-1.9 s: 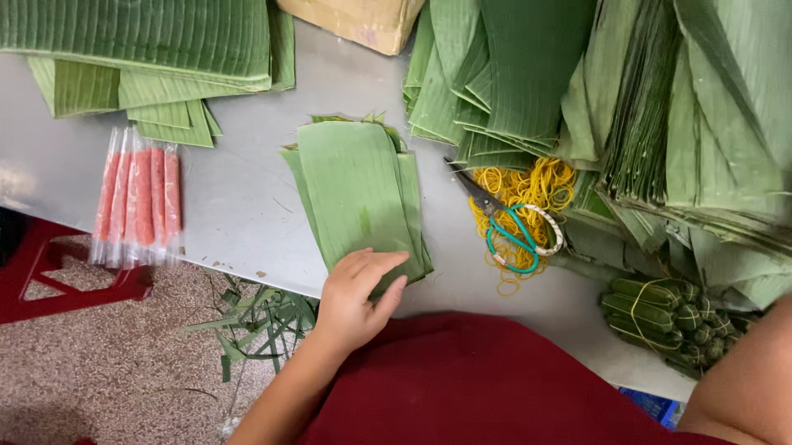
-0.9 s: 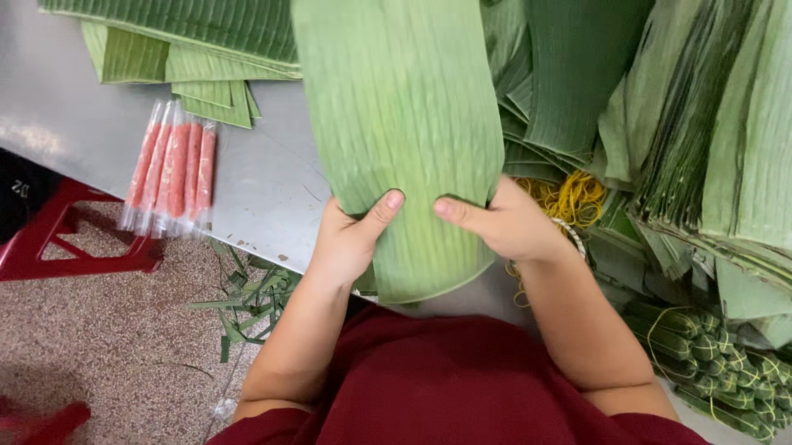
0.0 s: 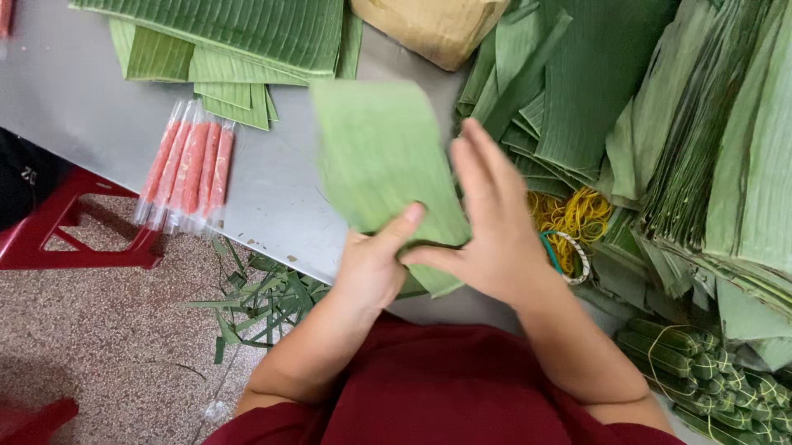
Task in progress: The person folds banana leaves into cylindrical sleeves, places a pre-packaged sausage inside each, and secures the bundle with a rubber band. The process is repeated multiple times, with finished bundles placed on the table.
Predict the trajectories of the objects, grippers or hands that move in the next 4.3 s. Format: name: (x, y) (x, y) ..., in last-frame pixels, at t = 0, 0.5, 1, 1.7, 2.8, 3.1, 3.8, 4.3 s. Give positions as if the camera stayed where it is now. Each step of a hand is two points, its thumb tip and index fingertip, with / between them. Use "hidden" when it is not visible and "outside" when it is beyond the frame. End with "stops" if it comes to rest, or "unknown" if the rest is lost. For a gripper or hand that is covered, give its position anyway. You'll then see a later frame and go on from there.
scissors with green and white handles: (554, 247) (554, 247) (554, 247) (554, 247) (554, 247) (531, 230) (516, 318) (289, 310)
banana leaf liner: (384, 167) (348, 221) (21, 277) (372, 264) (431, 297) (373, 233) (261, 220) (161, 310)
left hand: (397, 208)/(398, 175) (280, 204)/(286, 170) outside (374, 338)/(420, 289) (435, 288)/(425, 279) (365, 231)/(374, 218) (259, 234)/(269, 222) (188, 316)/(120, 306)
right hand: (412, 251)/(465, 136) (451, 180)/(456, 152) (771, 130)/(740, 107) (388, 238)/(360, 214) (508, 254)/(517, 240) (542, 266)/(568, 239) (499, 318)/(480, 266) (289, 319)/(326, 322)

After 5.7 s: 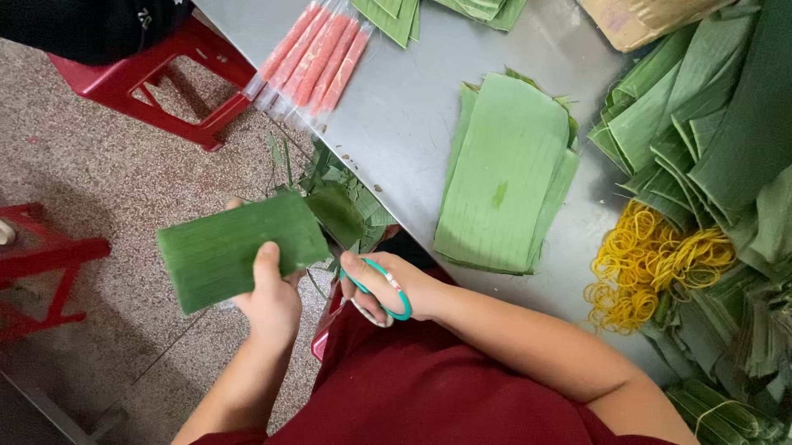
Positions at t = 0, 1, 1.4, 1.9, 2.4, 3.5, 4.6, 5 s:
scissors with green and white handles: (359, 272) (652, 246) stops
banana leaf liner: (241, 247) (520, 252) (506, 175) (512, 174) (512, 174) (510, 174) (492, 195) hidden
pale banana leaf wrapper: (505, 173) (505, 173) (505, 173) (505, 173) (505, 173) (505, 173) (547, 150) (540, 144)
pink sausage in plastic: (344, 72) (344, 72) (367, 46) (477, 179) (499, 208) hidden hidden hidden
left hand: (273, 252)/(237, 213) (486, 257)/(505, 237) (372, 87)/(354, 55) (464, 179)/(469, 157) (468, 202)/(455, 207) (482, 202)/(484, 186) (454, 254)/(479, 239) (478, 215)/(487, 206)
right hand: (350, 253)/(353, 299) (543, 257)/(541, 224) (481, 229)/(466, 205) (494, 213)/(487, 194) (516, 218)/(528, 224) (508, 210)/(514, 190) (504, 222)/(505, 195) (506, 225)/(509, 197)

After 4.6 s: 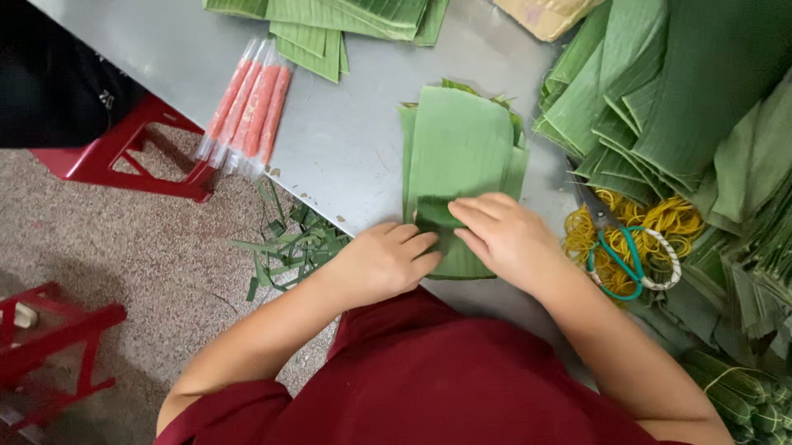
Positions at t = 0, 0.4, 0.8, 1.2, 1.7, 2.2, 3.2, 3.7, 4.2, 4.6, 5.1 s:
pale banana leaf wrapper: (460, 167) (456, 159) (458, 159) (451, 172) (448, 165) (444, 172) (440, 249) (471, 255) (441, 262) (453, 266) (466, 270)
left hand: (414, 272)/(435, 253) (433, 228)/(441, 218) (443, 218)/(443, 199) (437, 221)/(436, 209) (435, 200)/(428, 184) (434, 197)/(431, 171) (432, 247)/(447, 232) (450, 303)/(463, 198) (439, 263)/(462, 226) (421, 265)/(477, 263) (452, 319)/(468, 224)
right hand: (458, 232)/(454, 205) (461, 234)/(459, 205) (459, 239)/(456, 208) (461, 230)/(465, 212) (456, 202)/(460, 184) (470, 206)/(454, 180) (446, 308)/(441, 240) (463, 301)/(484, 206) (438, 283)/(438, 235) (437, 269)/(435, 257) (480, 237)/(468, 224)

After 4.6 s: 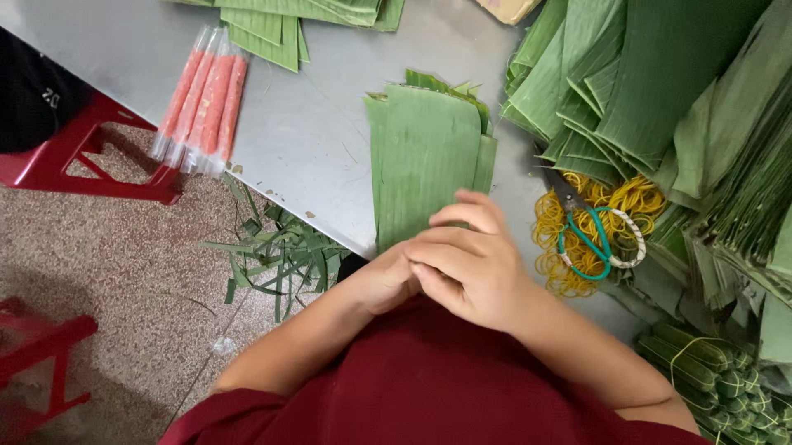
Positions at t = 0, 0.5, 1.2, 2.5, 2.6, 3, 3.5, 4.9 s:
pale banana leaf wrapper: (433, 262) (447, 265) (453, 271) (409, 201) (413, 222) (362, 181) (435, 235) (312, 142)
yellow rubber band: hidden hidden hidden (430, 256) (429, 254) (410, 230) (437, 238) (315, 141)
left hand: (402, 262)/(459, 256) (436, 314)/(447, 218) (455, 308)/(447, 227) (426, 253)/(399, 163) (415, 265)/(407, 174) (376, 211)/(375, 149) (449, 282)/(414, 183) (388, 194)/(388, 153)
right hand: (418, 266)/(415, 254) (460, 230)/(448, 218) (493, 229)/(479, 220) (440, 293)/(444, 292) (437, 276)/(439, 275) (452, 334)/(466, 314) (455, 268)/(426, 244) unknown

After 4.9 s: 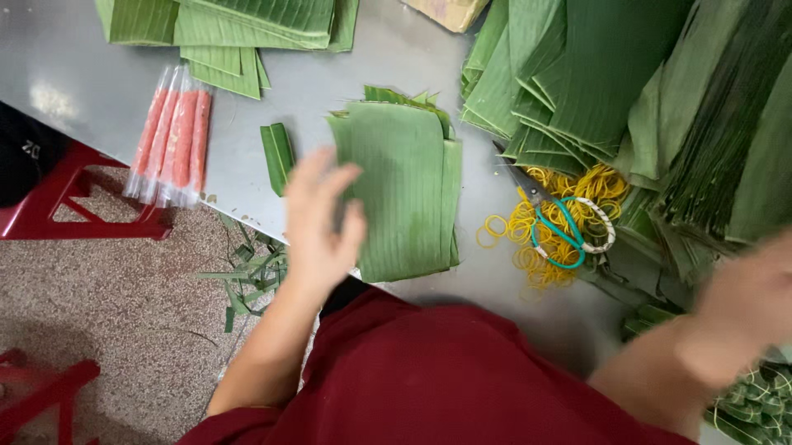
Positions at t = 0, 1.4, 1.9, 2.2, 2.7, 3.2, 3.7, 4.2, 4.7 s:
large banana leaf: hidden (560, 95) (465, 154) (403, 159) (685, 337) (739, 317) (444, 118) (136, 163) (215, 153)
torn banana leaf piece: hidden (211, 130) (350, 70) (295, 92) (346, 110) (565, 29) hidden hidden hidden
wide dark banana leaf piece: hidden hidden hidden hidden hidden hidden hidden (647, 100) (579, 63)
left hand: (358, 207)/(351, 168) (180, 131)/(204, 107) (357, 173)/(362, 152) (334, 170)/(338, 145) (281, 105)/(235, 47) (661, 56)/outside (433, 149)/(437, 134) (145, 139)/(180, 106) (302, 186)/(328, 163)

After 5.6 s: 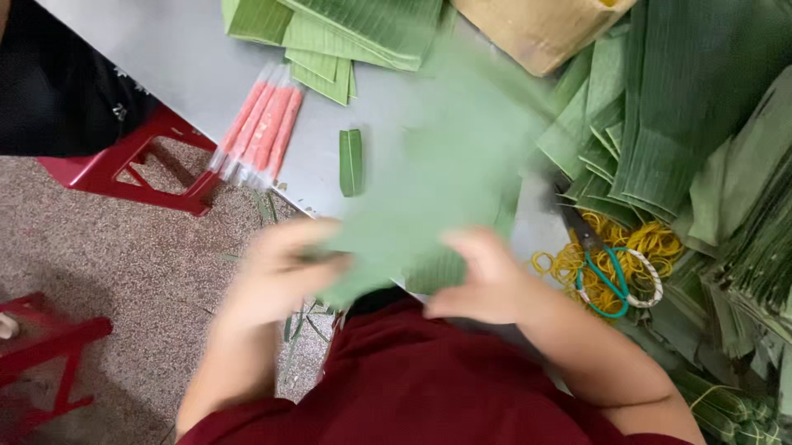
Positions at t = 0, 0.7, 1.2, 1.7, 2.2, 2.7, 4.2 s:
pink sausage in plastic: (285, 133) (285, 133) (285, 133) (297, 113) (376, 213) (453, 238) hidden
large banana leaf: (433, 173) (455, 286) (489, 193) (450, 205) (451, 209) (457, 211) (466, 185)
left hand: (334, 260)/(345, 231) (467, 275)/(468, 261) (394, 208)/(389, 184) (306, 134)/(288, 125) (373, 216)/(369, 184) (424, 228)/(405, 241) (451, 223)/(456, 203)
right hand: (422, 292)/(411, 236) (466, 254)/(488, 243) (514, 219)/(513, 198) (448, 268)/(429, 236) (450, 250)/(444, 213) (483, 246)/(489, 253) (472, 224)/(472, 201)

